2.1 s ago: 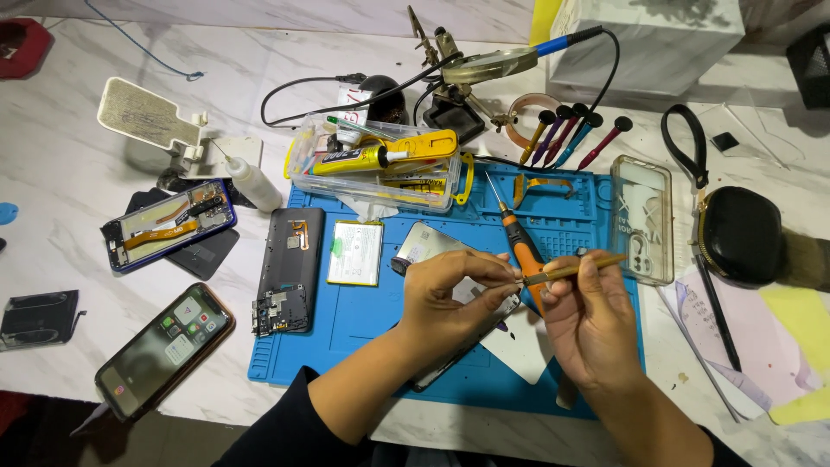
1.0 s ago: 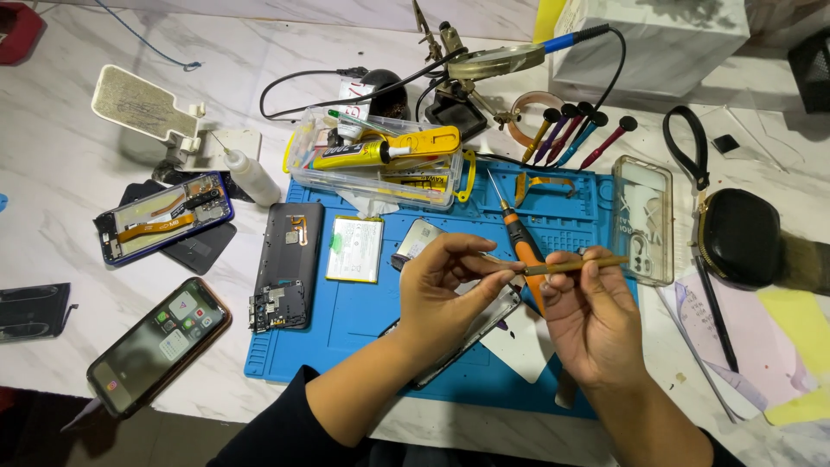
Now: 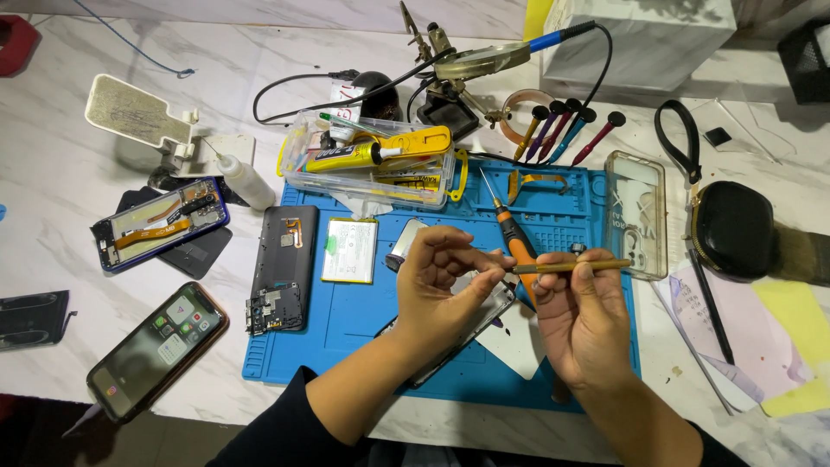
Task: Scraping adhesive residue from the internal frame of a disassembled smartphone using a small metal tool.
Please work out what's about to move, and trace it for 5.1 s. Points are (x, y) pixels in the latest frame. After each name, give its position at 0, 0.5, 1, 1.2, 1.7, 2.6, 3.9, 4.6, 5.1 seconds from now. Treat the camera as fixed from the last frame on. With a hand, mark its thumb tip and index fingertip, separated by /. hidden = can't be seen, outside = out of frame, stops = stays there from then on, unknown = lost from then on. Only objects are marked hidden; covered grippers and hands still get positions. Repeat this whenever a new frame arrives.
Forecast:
gold-handled craft knife: (568, 267) (610, 263) (598, 258) (558, 273) (523, 282) (507, 352) (504, 356) (511, 350) (501, 350)
grey smartphone internal frame with black rim: (450, 327) (449, 318) (445, 318) (459, 281) (458, 257) (426, 254) (427, 247) (413, 246) (417, 249)
left hand: (501, 277)/(471, 245) (494, 285)/(474, 218) (474, 273)/(475, 229) (454, 226)/(459, 217) (404, 207)/(438, 197) (346, 217)/(430, 196) (362, 224)/(467, 227) (344, 234)/(453, 224) (349, 239)/(460, 230)
right hand: (582, 266)/(582, 261) (629, 260)/(626, 259) (597, 259)/(609, 252) (550, 277)/(564, 269) (511, 289)/(524, 278) (504, 361)/(498, 358) (487, 354)/(485, 342) (489, 327)/(496, 331) (481, 324)/(489, 331)

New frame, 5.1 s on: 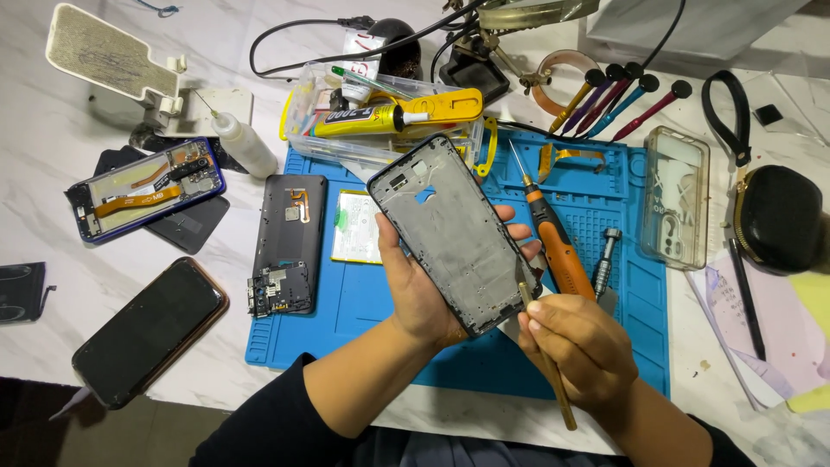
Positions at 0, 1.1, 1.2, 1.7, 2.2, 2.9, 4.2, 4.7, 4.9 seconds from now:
gold-handled craft knife: (545, 349) (546, 340) (548, 337) (543, 335) (540, 332) (539, 335) (534, 328) (631, 282) (650, 259)
grey smartphone internal frame with black rim: (453, 233) (457, 238) (454, 238) (454, 240) (454, 239) (450, 240) (452, 240) (480, 232) (506, 263)
left hand: (375, 219)/(507, 214) (383, 236)/(516, 218) (380, 234)/(514, 219) (380, 233)/(515, 221) (383, 229)/(509, 222) (378, 228)/(509, 219) (381, 223)/(505, 221) (472, 210)/(517, 191) (506, 246)/(548, 238)
right hand: (521, 319)/(530, 328) (521, 314)/(518, 316) (524, 313)/(518, 311) (521, 308)/(514, 301) (520, 304)/(515, 297) (523, 323)/(541, 274) (525, 305)/(532, 268) (601, 282)/(641, 263) (618, 262)/(651, 250)

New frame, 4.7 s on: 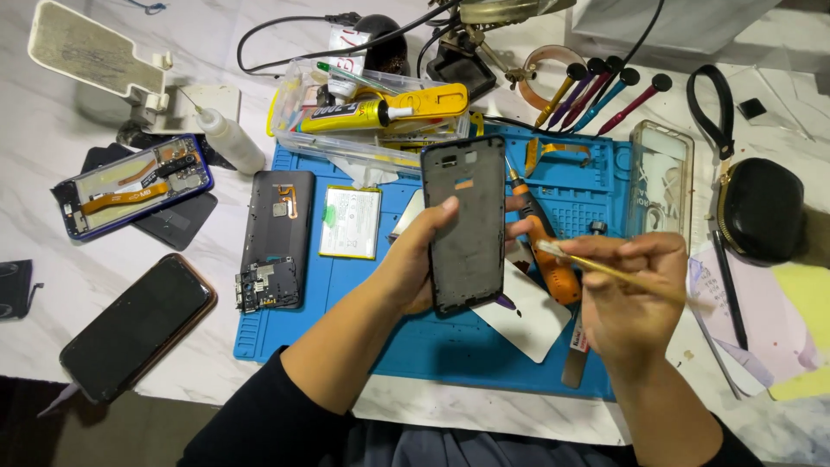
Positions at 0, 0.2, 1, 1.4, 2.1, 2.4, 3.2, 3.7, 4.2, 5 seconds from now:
gold-handled craft knife: (616, 274) (636, 251) (624, 186) (432, 150) (439, 150) stops
grey smartphone internal frame with black rim: (466, 224) (492, 256) (493, 310) (466, 276) (483, 288) (481, 288) (474, 280) (470, 277) (466, 277) (470, 266)
flat metal pry tool with red and white label: (580, 336) (580, 336) (580, 336) (580, 336) (580, 336) (580, 336) (586, 319) (612, 346) (527, 283) (512, 275)
left hand: (456, 202)/(503, 184) (491, 239)/(535, 231) (473, 246)/(561, 298) (415, 192)/(524, 248) (454, 236)/(536, 264) (450, 236)/(537, 265) (438, 210)/(528, 251) (440, 201)/(527, 240) (437, 198)/(518, 234) (444, 185)/(523, 226)
right hand: (586, 274)/(625, 254) (604, 254)/(636, 241) (597, 182)/(623, 181) (451, 134)/(479, 114) (578, 371)/(609, 315) (609, 370)/(628, 311) (604, 310)/(611, 287) (632, 324)/(630, 314) (520, 283)/(517, 275) (508, 278)/(502, 275)

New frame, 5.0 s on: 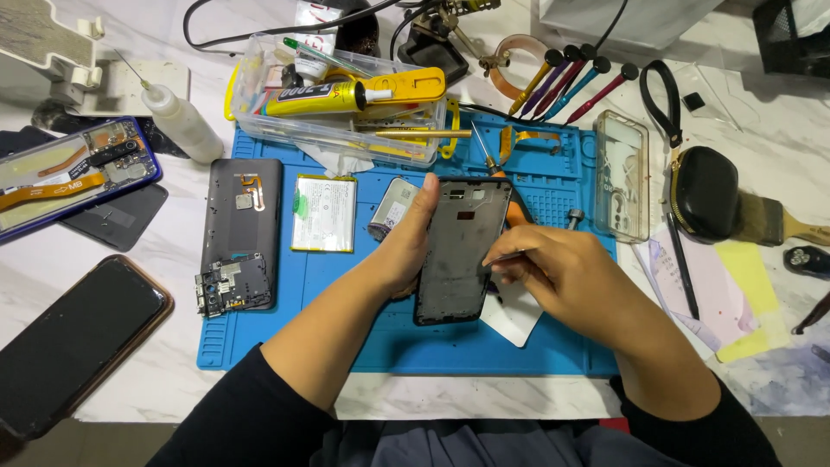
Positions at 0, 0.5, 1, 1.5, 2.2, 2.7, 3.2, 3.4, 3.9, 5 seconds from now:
flat metal pry tool with red and white label: (511, 256) (505, 261) (508, 264) (502, 256) (495, 274) (521, 256) (511, 256) (520, 257) (515, 267) (514, 272)
left hand: (435, 166)/(513, 208) (427, 168)/(499, 208) (429, 163)/(500, 207) (429, 156)/(492, 203) (440, 159)/(492, 205) (446, 160)/(496, 206) (437, 159)/(494, 203) (440, 161)/(492, 204) (423, 161)/(493, 212) (438, 163)/(499, 214)
right hand: (499, 261)/(494, 257) (487, 257)/(485, 264) (491, 267)/(491, 265) (480, 255)/(494, 259) (472, 280)/(486, 278) (482, 255)/(497, 260) (476, 260)/(492, 262) (480, 258)/(494, 263) (475, 262)/(487, 270) (480, 268)/(492, 274)

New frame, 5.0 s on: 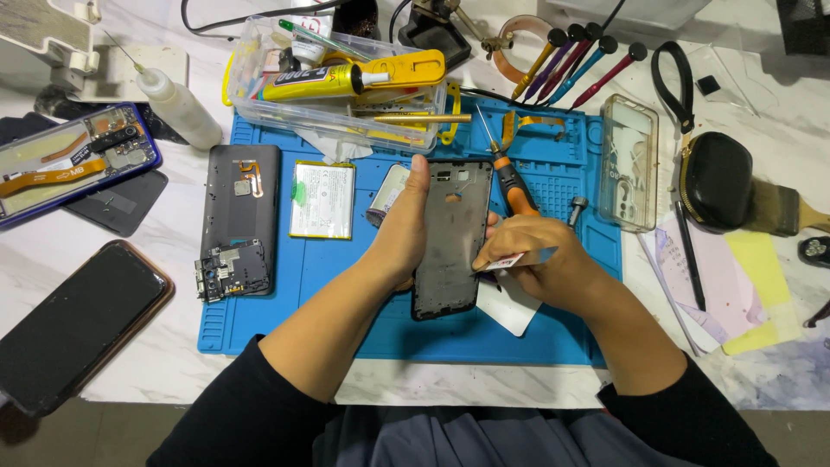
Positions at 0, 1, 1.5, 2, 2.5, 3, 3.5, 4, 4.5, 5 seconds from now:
grey smartphone internal frame with black rim: (450, 239) (454, 250) (425, 240) (441, 445) outside outside (527, 335) (492, 233) (466, 186) (432, 186)
flat metal pry tool with red and white label: (514, 261) (620, 182) (647, 205) (675, 205) (716, 206) (705, 206) (712, 206) (630, 252) (607, 267) (551, 217)
left hand: (433, 148)/(498, 201) (400, 159)/(499, 205) (334, 196)/(455, 184) outside/(445, 361) outside/(381, 380) outside/(596, 425) (492, 302)/(440, 260) (428, 195)/(510, 189) (406, 146)/(509, 145) (374, 167)/(463, 146)
right hand: (478, 256)/(489, 263) (566, 203)/(591, 197) (597, 189)/(619, 193) (654, 192)/(662, 197) (697, 192)/(713, 196) (680, 192)/(693, 196) (692, 189)/(699, 189) (623, 242)/(616, 232) (569, 248)/(575, 232) (516, 205)/(517, 186)

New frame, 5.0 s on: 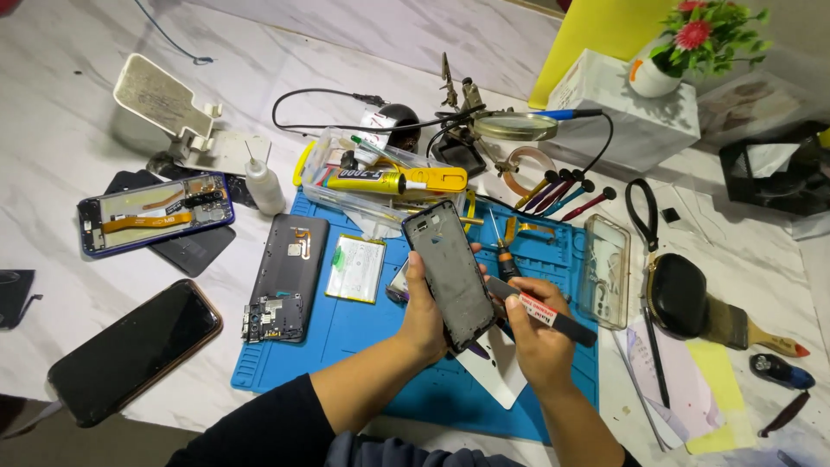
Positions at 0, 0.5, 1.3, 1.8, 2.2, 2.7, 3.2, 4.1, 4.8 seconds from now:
flat metal pry tool with red and white label: (539, 311) (508, 343) (504, 348) (510, 351) (509, 347) (510, 349) (507, 350) (512, 347) (515, 350)
left hand: (409, 256)/(476, 247) (399, 269)/(472, 250) (399, 273)/(474, 257) (399, 272)/(476, 258) (404, 274)/(476, 257) stops
right hand: (513, 298)/(515, 283) (492, 318)/(491, 313) (492, 316)/(488, 321) (495, 326)/(496, 322) (497, 313)/(493, 318) (498, 316)/(495, 319) (496, 318)/(493, 321) (504, 310)/(500, 317) (501, 316)/(500, 318)

